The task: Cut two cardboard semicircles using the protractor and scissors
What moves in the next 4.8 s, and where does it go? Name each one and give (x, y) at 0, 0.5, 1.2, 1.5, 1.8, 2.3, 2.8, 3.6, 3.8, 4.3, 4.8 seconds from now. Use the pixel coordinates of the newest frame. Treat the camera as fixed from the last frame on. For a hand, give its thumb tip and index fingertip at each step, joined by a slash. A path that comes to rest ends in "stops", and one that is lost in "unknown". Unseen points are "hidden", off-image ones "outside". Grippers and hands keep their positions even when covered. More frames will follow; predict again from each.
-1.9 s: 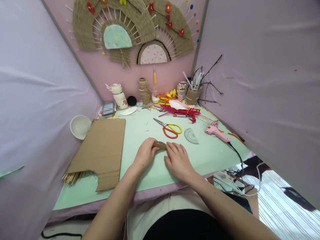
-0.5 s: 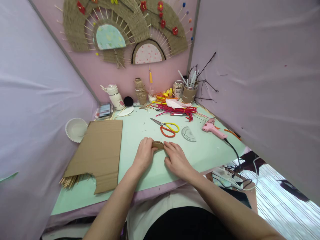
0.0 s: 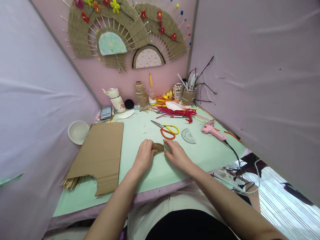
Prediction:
cardboard semicircle: (158, 147) (157, 146) (155, 141) (154, 143) (155, 148) (158, 147) (155, 140) (157, 143) (156, 143) (150, 143) (153, 150)
left hand: (154, 149)/(154, 149) (154, 150)/(155, 147) (155, 144)/(155, 139) (152, 144)/(152, 140) (153, 152)/(151, 143) (153, 151)/(155, 148) (155, 146)/(152, 133) (155, 148)/(157, 144) (156, 148)/(155, 143) (150, 145)/(149, 141) (153, 153)/(155, 151)
right hand: (166, 151)/(162, 141) (160, 149)/(158, 148) (159, 147)/(160, 143) (160, 147)/(160, 143) (162, 149)/(159, 147) (164, 150)/(161, 145) (158, 146)/(157, 145) (159, 148)/(158, 145) (158, 148)/(158, 145) (156, 146)/(157, 146) (159, 150)/(158, 151)

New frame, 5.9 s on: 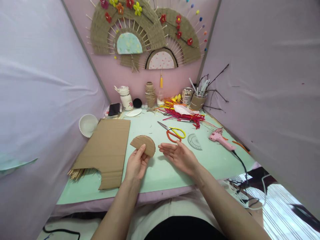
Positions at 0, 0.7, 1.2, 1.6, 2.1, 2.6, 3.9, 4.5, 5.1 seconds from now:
cardboard semicircle: (143, 145) (144, 146) (144, 147) (144, 147) (143, 145) (144, 144) (146, 147) (146, 152) (132, 147)
scissors with red and yellow handles: (171, 132) (171, 132) (171, 131) (177, 125) (181, 133) (179, 136) (167, 147) (166, 148) (161, 165)
left hand: (146, 145)/(146, 142) (144, 148)/(145, 144) (144, 148)/(145, 145) (144, 148)/(145, 145) (144, 146)/(144, 143) (144, 144)/(144, 142) (147, 147)/(148, 146) (153, 153)/(151, 148) (133, 147)/(131, 144)
right hand: (174, 140)/(161, 146) (179, 137)/(179, 140) (171, 133)/(172, 131) (178, 127)/(175, 131) (182, 135)/(178, 136) (180, 142)/(176, 141) (155, 153)/(161, 149) (155, 156)/(163, 151) (155, 174)/(159, 166)

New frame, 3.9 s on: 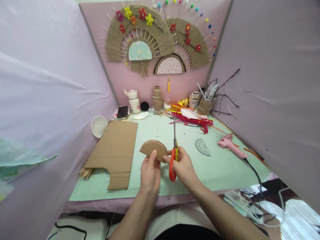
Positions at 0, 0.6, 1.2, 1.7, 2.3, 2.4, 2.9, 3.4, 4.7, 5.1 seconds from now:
cardboard semicircle: (154, 149) (154, 154) (140, 149) (139, 151) (142, 153) (143, 153) (146, 154) (151, 158) (159, 164) (159, 166)
scissors with red and yellow handles: (175, 151) (174, 152) (169, 168) (166, 170) (169, 174) (170, 174) (175, 174) (180, 176) (191, 179) (190, 179)
left hand: (156, 150)/(156, 148) (161, 155)/(159, 151) (142, 148)/(140, 146) (141, 152)/(139, 144) (144, 154)/(142, 146) (145, 154)/(142, 146) (148, 154)/(146, 149) (154, 158)/(151, 148) (165, 166)/(164, 159) (166, 169)/(164, 161)
right hand: (163, 156)/(169, 152) (163, 159)/(170, 154) (163, 178)/(166, 169) (160, 183)/(163, 168) (163, 177)/(170, 179) (164, 176)/(172, 180) (170, 180)/(180, 182) (172, 182)/(182, 182) (188, 184)/(198, 188) (186, 184)/(197, 185)

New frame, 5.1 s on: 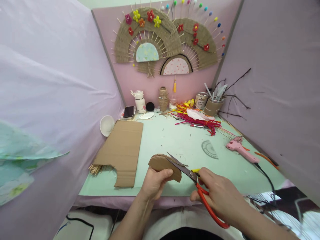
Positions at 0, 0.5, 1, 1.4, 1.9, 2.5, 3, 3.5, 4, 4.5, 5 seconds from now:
cardboard semicircle: (165, 166) (166, 166) (166, 168) (164, 165) (169, 165) (165, 160) (160, 162) (156, 165) (162, 169) (166, 171) (171, 176)
scissors with red and yellow handles: (197, 181) (200, 182) (198, 180) (201, 179) (190, 160) (186, 160) (182, 160) (185, 172) (190, 179) (196, 182) (198, 183)
left hand: (173, 170)/(170, 161) (175, 170)/(171, 161) (175, 172)/(172, 163) (173, 170)/(168, 162) (181, 172)/(181, 165) (173, 165)/(172, 156) (163, 160)/(161, 156) (159, 164)/(157, 159) (165, 168)/(162, 162) (169, 170)/(167, 164) (176, 177)/(175, 171)
right hand: (193, 186)/(204, 188) (195, 186)/(208, 191) (195, 184)/(204, 186) (203, 186)/(208, 187) (179, 169)/(184, 163) (173, 163)/(181, 162) (175, 170)/(180, 165) (183, 190)/(185, 174) (183, 185)/(194, 184) (190, 184)/(202, 189) (192, 188)/(202, 188)

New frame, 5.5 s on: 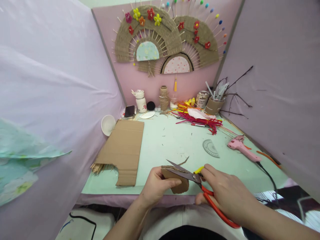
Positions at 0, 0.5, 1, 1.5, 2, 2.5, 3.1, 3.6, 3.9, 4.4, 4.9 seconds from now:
cardboard semicircle: (176, 179) (177, 180) (179, 182) (174, 174) (176, 181) (179, 185) (178, 183) (162, 152) (160, 152) stops
scissors with red and yellow handles: (201, 182) (205, 183) (206, 184) (201, 169) (199, 178) (204, 184) (205, 181) (174, 135) stops
left hand: (182, 181)/(181, 175) (183, 183)/(182, 179) (186, 187)/(187, 183) (180, 177)/(179, 174) (182, 186)/(181, 183) (185, 191)/(187, 185) (184, 190)/(184, 186) (162, 148)/(161, 146) (159, 147)/(160, 144) stops
right hand: (197, 188)/(204, 185) (200, 190)/(212, 189) (199, 189)/(212, 188) (198, 179)/(205, 173) (196, 194)/(203, 180) (200, 197)/(208, 186) (202, 185)/(213, 188) (176, 138)/(180, 138) (176, 138)/(176, 136) (187, 135)/(172, 136) (177, 141)/(179, 151)

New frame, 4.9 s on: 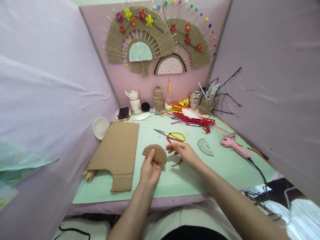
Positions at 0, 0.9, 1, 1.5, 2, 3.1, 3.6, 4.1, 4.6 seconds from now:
cardboard semicircle: (155, 153) (161, 152) (162, 150) (156, 145) (169, 147) (171, 141) (172, 158) stops
scissors with red and yellow handles: (170, 135) (170, 137) (170, 136) (175, 126) stops
clear plastic protractor: (205, 147) (205, 147) (205, 147) (205, 147) (205, 147) (207, 145) (184, 158) (171, 162) (171, 167)
left hand: (154, 149)/(154, 146) (159, 152)/(154, 145) (160, 150)/(155, 144) (154, 146)/(150, 142) (166, 147)/(162, 142) (173, 149)/(168, 133) (172, 162)/(168, 152) (164, 165)/(162, 158) (167, 174)/(165, 162)
right hand: (173, 142)/(174, 152) (177, 139)/(177, 137) (174, 138)/(175, 135) (182, 153)/(176, 151) (269, 230)/(253, 219) (207, 147)/(206, 139) (185, 152)/(185, 153) (177, 168)/(171, 153) (175, 166)/(169, 159)

